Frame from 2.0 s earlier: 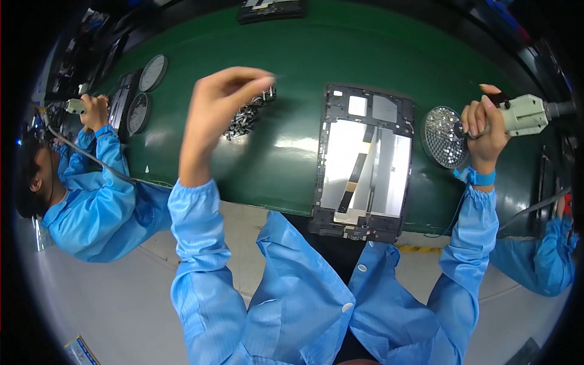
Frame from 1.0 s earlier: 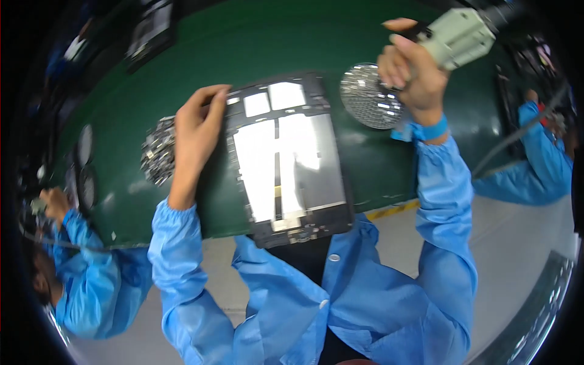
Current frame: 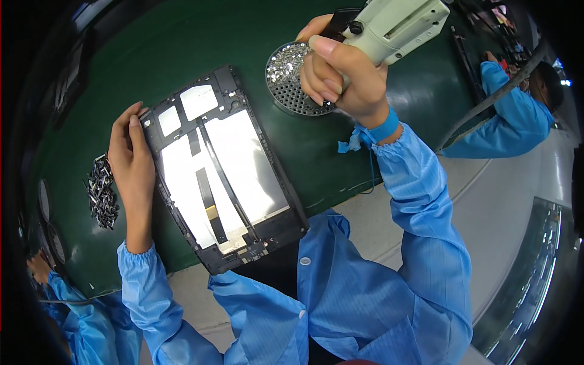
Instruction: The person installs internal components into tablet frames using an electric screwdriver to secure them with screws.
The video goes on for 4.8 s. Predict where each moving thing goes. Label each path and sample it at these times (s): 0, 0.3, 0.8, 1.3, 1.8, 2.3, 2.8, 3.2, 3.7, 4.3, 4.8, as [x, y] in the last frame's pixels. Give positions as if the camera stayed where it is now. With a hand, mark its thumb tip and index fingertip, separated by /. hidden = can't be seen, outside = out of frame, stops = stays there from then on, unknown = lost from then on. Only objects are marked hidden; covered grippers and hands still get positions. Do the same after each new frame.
black tablet frame with silver panel: [222, 170] [222, 170] [222, 170] [240, 195] [234, 197] [239, 196] [245, 191] [252, 189] [220, 207] [181, 115] [164, 21]
pale green electric screwdriver: [385, 33] [385, 33] [405, 20] [118, 32] [111, 60] [118, 55] [109, 64] [122, 56] [122, 59] outside outside
small black and silver component: [146, 111] [148, 109] [169, 118] [181, 122] [178, 123] [179, 120] [177, 119] [176, 125] hidden hidden hidden
left hand: [136, 118]/[140, 106] [138, 116]/[141, 107] [158, 124]/[165, 116] [170, 129]/[179, 119] [169, 130]/[175, 121] [170, 128]/[176, 118] [168, 128]/[175, 116] [168, 131]/[175, 120] [271, 278]/[212, 229] [218, 192]/[165, 163] [164, 44]/[141, 30]
right hand: [325, 41]/[300, 35] [317, 45]/[305, 49] [349, 27]/[304, 13] [101, 81]/[98, 88] [104, 88]/[100, 99] [117, 73]/[105, 92] [105, 84]/[117, 101] [109, 87]/[129, 101] [102, 108]/[115, 110] outside outside

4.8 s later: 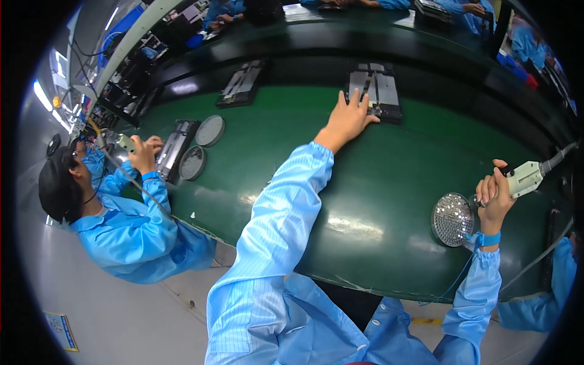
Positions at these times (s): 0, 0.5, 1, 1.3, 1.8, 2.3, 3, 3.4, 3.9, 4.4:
black tablet frame with silver panel: [374, 91] [319, 71] stops
pale green electric screwdriver: [518, 181] [509, 177] [511, 194] [508, 193] [506, 192] [504, 191] [516, 187] [512, 180] [515, 181] [507, 179]
left hand: [380, 121]/[367, 94] [385, 151]/[380, 149] [384, 164]/[371, 172] [385, 169]/[373, 174] [384, 170]/[373, 173] [390, 179]/[384, 177] [431, 241]/[440, 227] [412, 233]/[419, 217] [400, 223]/[395, 212] [279, 169]/[269, 144]
right hand: [497, 170]/[493, 159] [478, 169]/[474, 166] [482, 186]/[475, 181] [479, 185]/[474, 181] [477, 184]/[473, 181] [475, 183]/[469, 174] [496, 177]/[483, 163] [487, 171]/[476, 158] [494, 170]/[481, 157] [479, 170]/[466, 157]

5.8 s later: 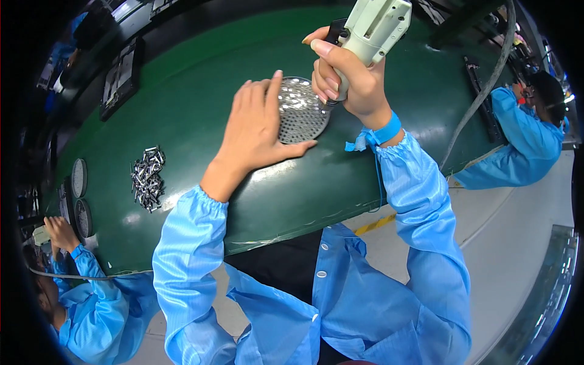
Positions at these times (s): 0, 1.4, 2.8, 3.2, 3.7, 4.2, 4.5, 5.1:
pale green electric screwdriver: [370, 33] [384, 33] hidden [382, 35] [381, 34] [374, 38] [375, 42] [377, 50]
round perforated screw tray: [296, 109] [273, 117] [274, 117] [270, 115] [272, 123] [272, 146] [277, 149] [298, 135]
left hand: [310, 141]/[280, 74] [293, 153]/[247, 86] [295, 152]/[249, 87] [290, 147]/[242, 85] [297, 152]/[242, 90] [279, 201]/[238, 140] [260, 182]/[245, 156] [304, 176]/[300, 153]
right hand: [317, 48]/[312, 46] [339, 39]/[321, 34] unknown

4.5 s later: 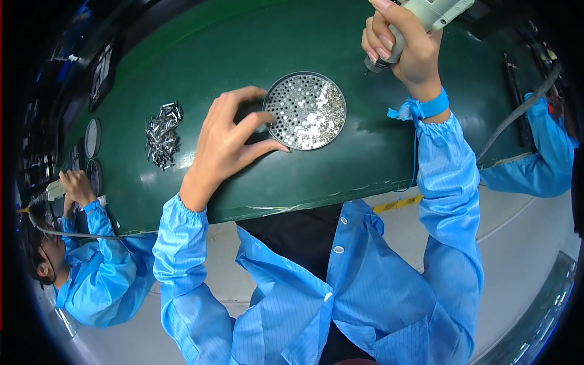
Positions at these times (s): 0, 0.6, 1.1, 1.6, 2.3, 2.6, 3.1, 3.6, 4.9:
pale green electric screwdriver: [426, 11] [428, 19] [414, 27] [413, 26] [420, 23] [416, 25] [411, 28] hidden [410, 30]
round perforated screw tray: [305, 110] [330, 98] [326, 99] [330, 91] [336, 79] stops
left hand: [283, 145]/[270, 115] [333, 142]/[331, 117] [336, 138]/[337, 113] [325, 130]/[317, 69] [330, 119]/[339, 99] [327, 119]/[337, 100] [319, 117]/[322, 87] [318, 119]/[328, 96] [317, 119]/[326, 96]

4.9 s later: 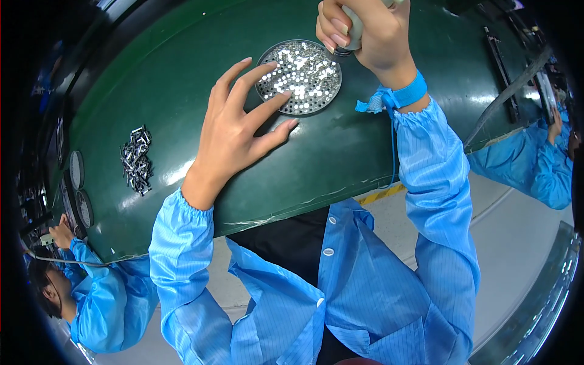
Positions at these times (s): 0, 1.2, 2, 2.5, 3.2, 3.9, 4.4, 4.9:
left hand: [284, 123]/[290, 97] [277, 122]/[277, 96] [278, 116]/[270, 74] [296, 119]/[295, 79] [293, 129]/[295, 95] [302, 130]/[304, 91] [315, 132]/[311, 96] [320, 133]/[320, 92]

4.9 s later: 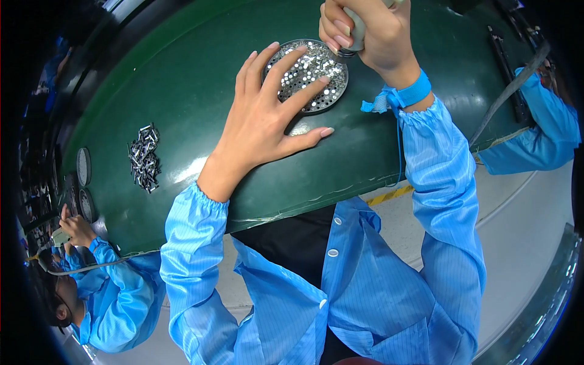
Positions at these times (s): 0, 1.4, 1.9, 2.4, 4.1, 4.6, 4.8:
left hand: [327, 130]/[326, 89] [327, 132]/[325, 97] [319, 134]/[318, 100] [325, 129]/[321, 93] [291, 127]/[299, 88] [288, 122]/[293, 85] [292, 121]/[294, 85]

